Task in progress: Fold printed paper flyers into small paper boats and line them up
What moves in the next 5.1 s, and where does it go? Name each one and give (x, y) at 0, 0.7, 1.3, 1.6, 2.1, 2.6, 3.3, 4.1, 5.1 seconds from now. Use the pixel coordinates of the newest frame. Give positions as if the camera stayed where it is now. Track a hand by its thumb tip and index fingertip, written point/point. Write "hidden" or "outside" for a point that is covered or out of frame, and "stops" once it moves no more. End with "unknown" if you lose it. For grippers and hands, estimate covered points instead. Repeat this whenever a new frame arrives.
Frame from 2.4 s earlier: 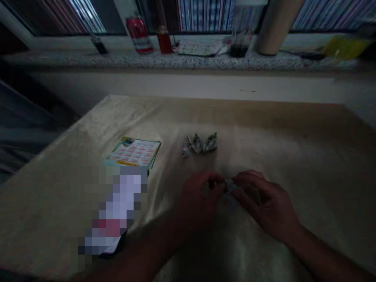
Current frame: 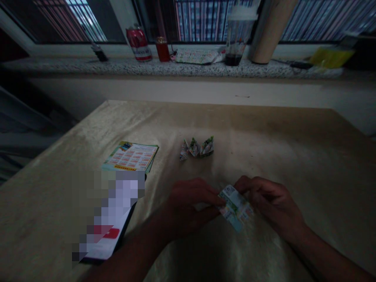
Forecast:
small folded printed paper flyer: (236, 207) (225, 184) (230, 187) (226, 189) (228, 203) (231, 210) (229, 198) (230, 191) (230, 203)
left hand: (225, 210)/(226, 208) (221, 195)/(223, 196) (220, 191)/(218, 197) (216, 187)/(223, 183) (227, 208)/(227, 210) (227, 211)/(231, 219) (225, 197)/(224, 208) (233, 201)/(227, 205) (231, 203)/(231, 218)
right hand: (244, 197)/(238, 195) (237, 191)/(238, 191) (237, 191)/(244, 197) (231, 201)/(228, 192) (237, 204)/(233, 203) (239, 209)/(233, 211) (229, 206)/(229, 200) (238, 195)/(251, 194) (234, 208)/(237, 226)

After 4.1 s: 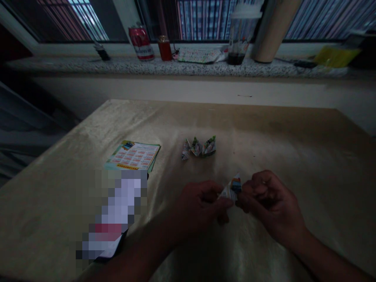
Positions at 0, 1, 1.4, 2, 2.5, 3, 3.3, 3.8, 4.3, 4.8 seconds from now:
small folded printed paper flyer: (232, 190) (232, 202) (230, 215) (233, 203) (227, 192) (230, 194) (238, 197) (241, 209) (239, 214) (239, 206)
left hand: (235, 201)/(229, 204) (233, 202)/(234, 217) (230, 201)/(223, 218) (231, 201)/(235, 197) (230, 200)/(229, 191) (228, 199)/(229, 190) (234, 207)/(240, 198) (238, 206)/(234, 200) (241, 223)/(239, 206) (237, 220)/(241, 211)
right hand: (241, 195)/(254, 194) (236, 208)/(239, 226) (233, 214)/(245, 232) (235, 199)/(240, 213) (228, 206)/(227, 198) (233, 199)/(227, 194) (233, 196)/(230, 187) (233, 202)/(235, 195) (230, 213)/(235, 196) (235, 206)/(240, 195)

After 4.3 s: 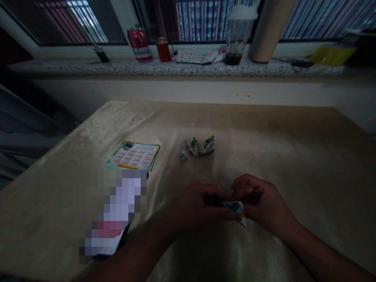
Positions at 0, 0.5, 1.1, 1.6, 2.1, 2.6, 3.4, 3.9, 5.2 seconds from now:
small folded printed paper flyer: (237, 211) (236, 204) (232, 194) (229, 196) (232, 195) (232, 195) (231, 201) (229, 198) (231, 193)
left hand: (238, 220)/(237, 204) (235, 217)/(238, 209) (230, 206)/(231, 205) (234, 207)/(228, 199) (225, 195)/(222, 193) (232, 199)/(229, 193) (230, 201)/(227, 204) (229, 199)/(228, 199) (233, 203)/(233, 196)
right hand: (228, 211)/(233, 194) (233, 204)/(238, 193) (237, 204)/(231, 202) (235, 205)/(234, 206) (231, 202)/(232, 212) (231, 204)/(238, 216) (233, 207)/(237, 220) (233, 203)/(237, 214) (237, 202)/(237, 204)

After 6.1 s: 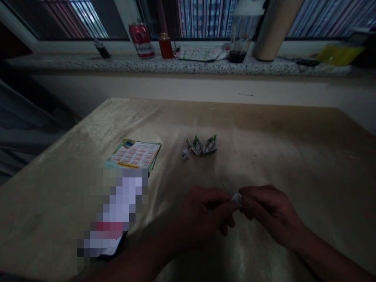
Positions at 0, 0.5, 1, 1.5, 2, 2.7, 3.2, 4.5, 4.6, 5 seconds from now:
small folded printed paper flyer: (237, 201) (232, 210) (235, 195) (236, 200) (236, 196) (238, 214) (243, 226) (233, 201) (233, 201) (231, 204)
left hand: (243, 206)/(234, 227) (235, 201)/(225, 223) (230, 189)/(222, 215) (235, 199)/(225, 222) (233, 191)/(224, 214) (236, 209)/(232, 227) (247, 224)/(234, 223) (233, 200)/(233, 204) (233, 199)/(234, 206) (234, 196)/(231, 204)
right hand: (241, 201)/(248, 218) (235, 211)/(249, 227) (237, 201)/(246, 216) (238, 207)/(250, 225) (236, 204)/(244, 216) (237, 213)/(243, 230) (247, 227)/(244, 241) (233, 202)/(241, 218) (234, 204)/(243, 220) (233, 207)/(243, 225)

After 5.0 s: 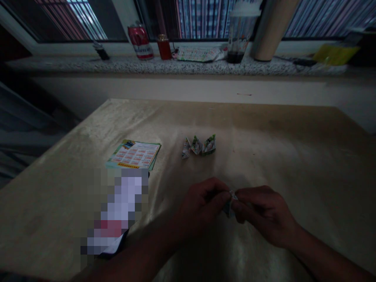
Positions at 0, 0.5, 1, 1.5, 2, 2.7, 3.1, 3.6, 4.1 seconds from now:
small folded printed paper flyer: (230, 203) (230, 193) (233, 190) (230, 199) (230, 199) (234, 188) (231, 177) (226, 182) (226, 184)
left hand: (233, 195)/(230, 203) (231, 191)/(228, 194) (234, 206)/(236, 200) (231, 198)/(229, 201) (230, 196)/(229, 199) (221, 182)/(220, 182) (210, 173)/(213, 174) (208, 179)/(219, 179) (225, 197)/(227, 179)
right hand: (232, 205)/(241, 223) (230, 197)/(234, 220) (234, 185)/(240, 209) (232, 196)/(232, 203) (231, 198)/(232, 204) (248, 181)/(242, 183) (254, 175)/(249, 177) (244, 182)/(236, 181) (237, 187)/(234, 186)

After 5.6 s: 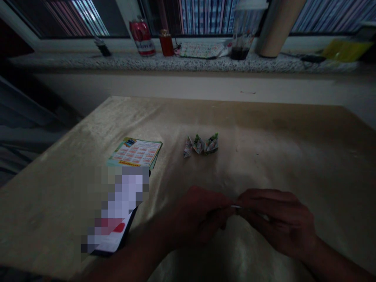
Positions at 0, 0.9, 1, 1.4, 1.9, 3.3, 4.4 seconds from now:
small folded printed paper flyer: (236, 208) (235, 207) (234, 204) (233, 201) (237, 196) (228, 185) (229, 185)
left hand: (232, 213)/(226, 230) (229, 211)/(231, 224) (232, 206)/(230, 224) (234, 196)/(236, 212) (237, 199)/(233, 209) (226, 184)/(218, 166) (225, 190)/(226, 182)
right hand: (241, 212)/(234, 210) (236, 203)/(235, 212) (236, 203)/(233, 210) (236, 200)/(232, 205) (234, 202)/(240, 206) (235, 199)/(234, 190) (232, 194)/(227, 192)

